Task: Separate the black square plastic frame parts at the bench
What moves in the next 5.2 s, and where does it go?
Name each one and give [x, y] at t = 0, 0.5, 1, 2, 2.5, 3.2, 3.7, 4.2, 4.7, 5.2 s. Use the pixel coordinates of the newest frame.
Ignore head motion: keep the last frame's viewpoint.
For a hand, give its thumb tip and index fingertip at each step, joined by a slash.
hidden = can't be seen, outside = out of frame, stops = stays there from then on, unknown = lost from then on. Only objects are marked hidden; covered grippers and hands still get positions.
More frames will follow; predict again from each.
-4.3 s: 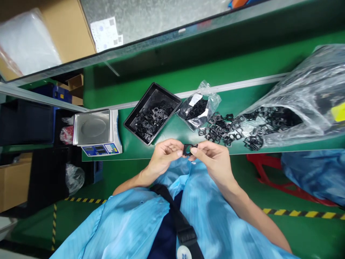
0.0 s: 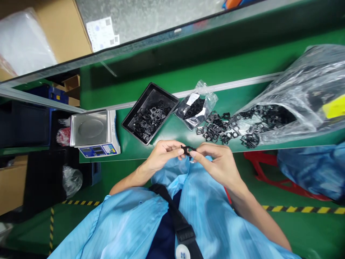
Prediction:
black square plastic frame: hidden hidden hidden hidden hidden hidden hidden hidden [233, 142] [248, 142]
left hand: [185, 150]/[186, 149] [186, 151]/[184, 148] [186, 149]/[183, 146] [187, 145]/[183, 142] [184, 143]/[183, 142] [181, 148]/[182, 148] [183, 148]/[176, 144] [146, 126]/[145, 127] [200, 116]/[198, 114] [197, 115]/[200, 118]
right hand: [189, 150]/[193, 161] [188, 147]/[193, 160] [187, 148]/[188, 147] [192, 145]/[192, 143] [193, 145]/[193, 143] [191, 152]/[192, 146] [185, 152]/[186, 143] [208, 144]/[209, 143] [230, 139]/[230, 138] [250, 138]/[241, 141]

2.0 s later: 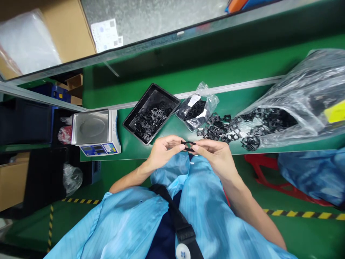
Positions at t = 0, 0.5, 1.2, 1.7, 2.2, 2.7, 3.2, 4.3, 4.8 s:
black square plastic frame: hidden hidden hidden hidden hidden [233, 144] [249, 145] [196, 145] [192, 148]
left hand: [187, 146]/[184, 143] [184, 144]/[183, 143] [181, 149]/[182, 149] [183, 149]/[176, 144] [147, 127]/[146, 127] [200, 117]/[199, 115] [198, 116]/[200, 119] [190, 151]/[193, 143] [193, 152]/[195, 143]
right hand: [192, 146]/[192, 145] [193, 146]/[193, 144] [191, 153]/[192, 148] [185, 153]/[186, 144] [208, 145]/[210, 145] [231, 141]/[231, 140] [250, 140]/[241, 144] [201, 145]/[201, 145] [196, 148]/[198, 147]

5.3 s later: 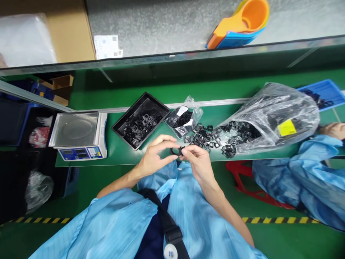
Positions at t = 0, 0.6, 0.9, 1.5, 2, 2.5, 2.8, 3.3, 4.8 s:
left hand: [177, 155]/[179, 147] [176, 155]/[180, 147] [176, 154]/[178, 144] [171, 149]/[169, 150] [172, 150]/[171, 149] [172, 151]/[172, 150] [172, 150]/[172, 148] [173, 153]/[172, 152] [174, 158]/[177, 153]
right hand: [182, 149]/[184, 152] [179, 153]/[181, 154] [178, 151]/[181, 154] [178, 152]/[179, 155] [177, 154]/[179, 157] [177, 155]/[178, 158] [178, 154]/[178, 156] [178, 154]/[182, 158] [182, 156]/[182, 158]

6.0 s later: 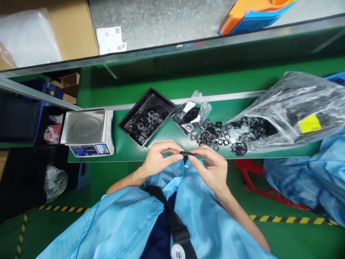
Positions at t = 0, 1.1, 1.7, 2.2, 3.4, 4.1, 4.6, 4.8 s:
left hand: [184, 157]/[182, 151] [185, 156]/[182, 153] [184, 151]/[184, 146] [182, 149]/[179, 147] [183, 151]/[181, 147] [184, 151]/[180, 147] [183, 151]/[181, 149] [183, 153]/[183, 151]
right hand: [189, 154]/[188, 154] [189, 153]/[192, 159] [187, 152]/[188, 148] [185, 155]/[186, 154] [185, 153]/[186, 160] [188, 155]/[187, 156] [186, 153]/[186, 161] [186, 153]/[186, 162]

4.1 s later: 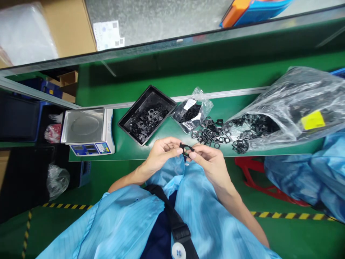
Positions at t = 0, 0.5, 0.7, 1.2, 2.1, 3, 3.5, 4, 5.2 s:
black square plastic frame: [187, 150] [187, 152] [186, 152] [184, 153] [185, 150] [187, 155] [193, 153] stops
left hand: [185, 149]/[181, 145] [184, 150]/[182, 148] [185, 152]/[184, 150] [182, 155]/[181, 151] [182, 150]/[181, 148] [182, 154]/[185, 154] unknown
right hand: [189, 154]/[188, 154] [187, 152]/[187, 160] [187, 151]/[187, 160] [186, 151]/[185, 157] [188, 151]/[186, 148] [191, 156]/[192, 157] [193, 153]/[195, 152] stops

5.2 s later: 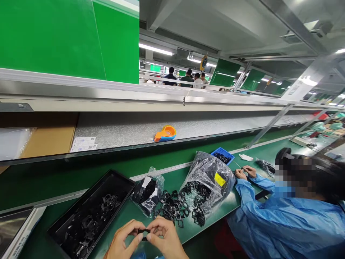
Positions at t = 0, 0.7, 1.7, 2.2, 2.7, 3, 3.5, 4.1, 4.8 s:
black square plastic frame: hidden [174, 207] [153, 218] [150, 224] [155, 234] [156, 228] [144, 215] [140, 217] [137, 222]
small black plastic ring insert: hidden hidden hidden hidden hidden [136, 194] [135, 217] [136, 218] [137, 221]
left hand: [140, 232]/[143, 227] [96, 212]/[97, 207] [141, 228]/[144, 218] [137, 199]/[141, 199] [137, 197]/[138, 197] [136, 190]/[134, 193] [133, 213]/[132, 213] [134, 220]/[134, 220] [135, 219]/[134, 220]
right hand: [145, 235]/[145, 230] [173, 210]/[173, 206] [148, 221]/[152, 225] [150, 219]/[151, 226] [155, 225]/[154, 233] [156, 221]/[155, 227] [147, 213]/[146, 207] [142, 218]/[143, 210] [139, 225]/[138, 215]

